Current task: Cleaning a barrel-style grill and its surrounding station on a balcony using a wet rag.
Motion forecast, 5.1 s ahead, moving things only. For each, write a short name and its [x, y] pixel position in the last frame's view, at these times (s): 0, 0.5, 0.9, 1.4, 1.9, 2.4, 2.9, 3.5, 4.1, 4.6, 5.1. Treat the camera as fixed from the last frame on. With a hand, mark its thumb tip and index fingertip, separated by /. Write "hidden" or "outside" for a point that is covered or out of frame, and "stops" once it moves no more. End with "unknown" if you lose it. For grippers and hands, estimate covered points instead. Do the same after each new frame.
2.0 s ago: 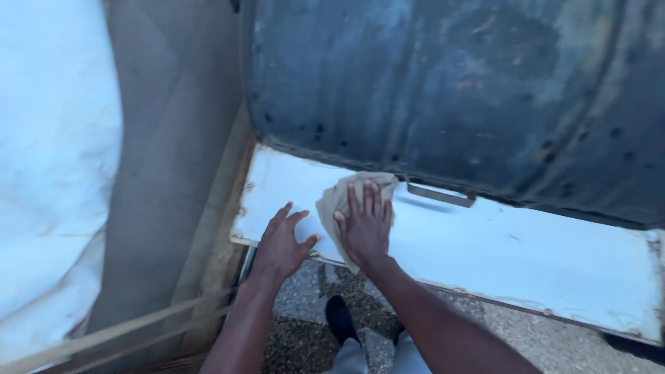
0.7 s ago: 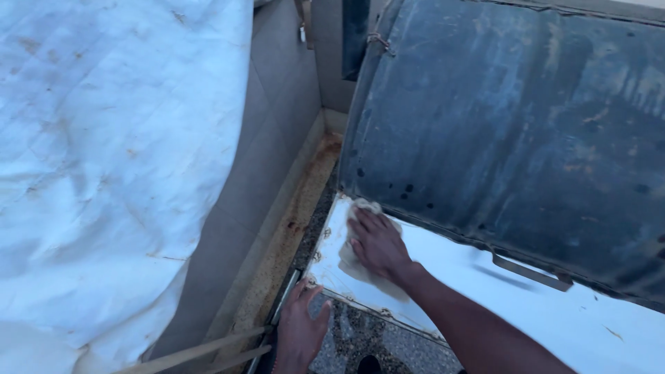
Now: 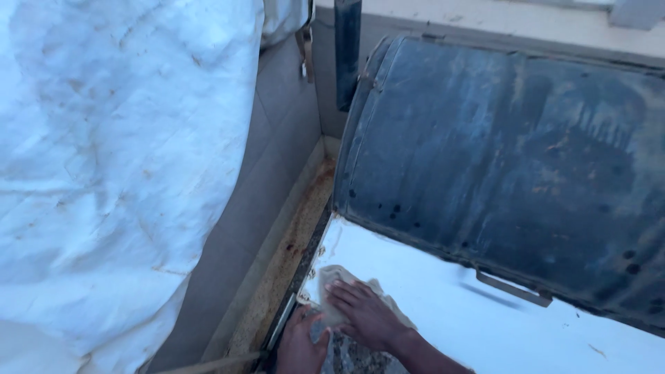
beige cleaning rag: [351, 299] [457, 319] [562, 336] [355, 288] [323, 261] [454, 310] outside [456, 341] [617, 364] [520, 369] outside
left hand: [328, 330]/[323, 317] [366, 329]/[361, 317] [353, 332]/[350, 321] [317, 344]/[316, 331] [304, 345]/[302, 332] [381, 330]/[376, 315] [423, 336]/[414, 311] [441, 348]/[438, 318] [497, 339]/[490, 310] [527, 336]/[548, 292] [516, 344]/[529, 301]
right hand: [334, 329]/[327, 297] [440, 342]/[449, 296] [527, 336]/[555, 313] [346, 306]/[344, 277] [312, 282]/[309, 253] [442, 312]/[454, 281] [593, 361]/[634, 352] outside/[445, 354] [573, 359]/[612, 336] outside/[511, 363] outside

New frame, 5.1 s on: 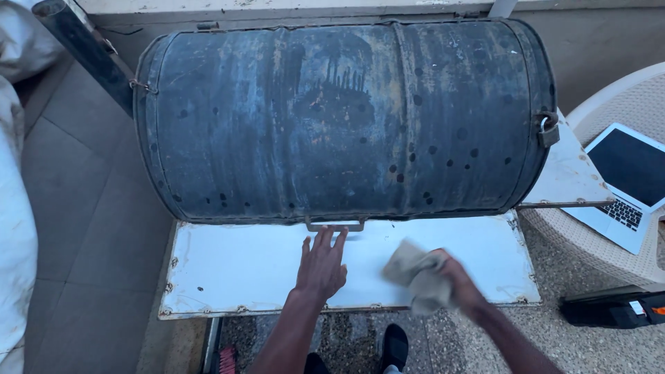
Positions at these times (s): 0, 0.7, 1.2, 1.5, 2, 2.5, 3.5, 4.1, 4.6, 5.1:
beige cleaning rag: [418, 275] [390, 250] [467, 244] [502, 240] [410, 268] [518, 246] [498, 245] [471, 247] [438, 249] [481, 245]
left hand: [344, 265]/[344, 228] [368, 257]/[365, 218] [367, 261]/[362, 211] [365, 260]/[359, 211] [372, 262]/[358, 217] [373, 260]/[370, 210] [372, 261]/[357, 218] stops
right hand: [438, 262]/[427, 263] [381, 271]/[387, 240] [466, 267]/[463, 240] [481, 255]/[488, 223] [397, 284]/[395, 269] [494, 244]/[501, 227] [466, 241]/[480, 228] [455, 253]/[454, 240] [410, 258]/[421, 231] [469, 264]/[469, 236]

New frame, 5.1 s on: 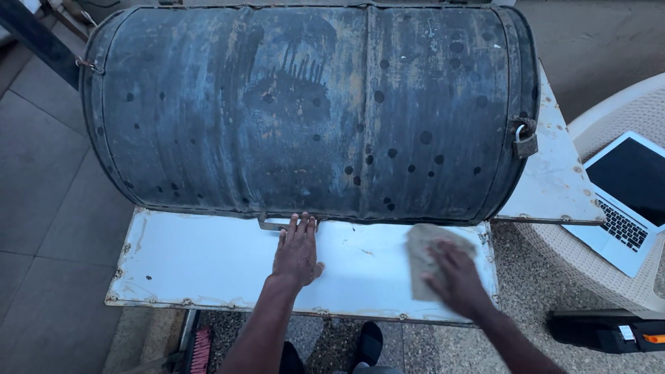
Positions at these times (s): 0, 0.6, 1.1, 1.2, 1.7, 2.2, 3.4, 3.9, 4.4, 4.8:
beige cleaning rag: [437, 259] [380, 270] [449, 256] [432, 259] [412, 289] [395, 257] [367, 280] [453, 272] [374, 263] [404, 282]
right hand: [423, 277]/[427, 248] [361, 286]/[365, 254] [425, 262]/[442, 242] [407, 255]/[432, 239] [403, 315]/[399, 284] [374, 262]/[393, 239] [347, 301]/[350, 274] [429, 276]/[439, 262] [339, 276]/[347, 248] [379, 307]/[376, 296]

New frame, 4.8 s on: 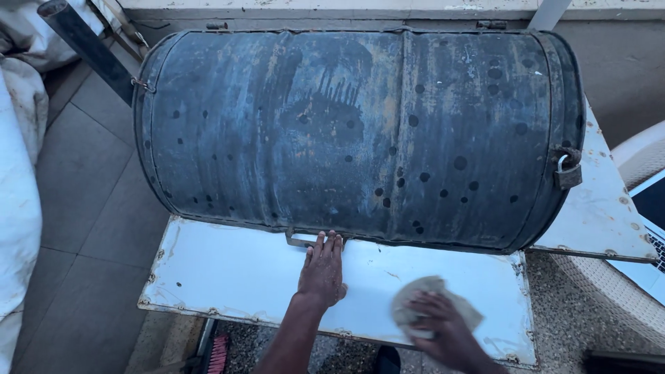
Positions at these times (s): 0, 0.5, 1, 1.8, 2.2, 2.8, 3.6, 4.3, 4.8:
beige cleaning rag: [433, 310] [453, 288] [351, 280] [454, 290] [483, 306] [414, 311] [408, 290] [426, 315] [489, 299]
right hand: [406, 334]/[403, 322] [415, 273]/[438, 254] [304, 290]/[306, 256] [430, 296]/[432, 271] [450, 296]/[476, 277] [437, 290]/[424, 284] [393, 291]/[401, 268] [413, 319]/[409, 309] [473, 300]/[481, 271]

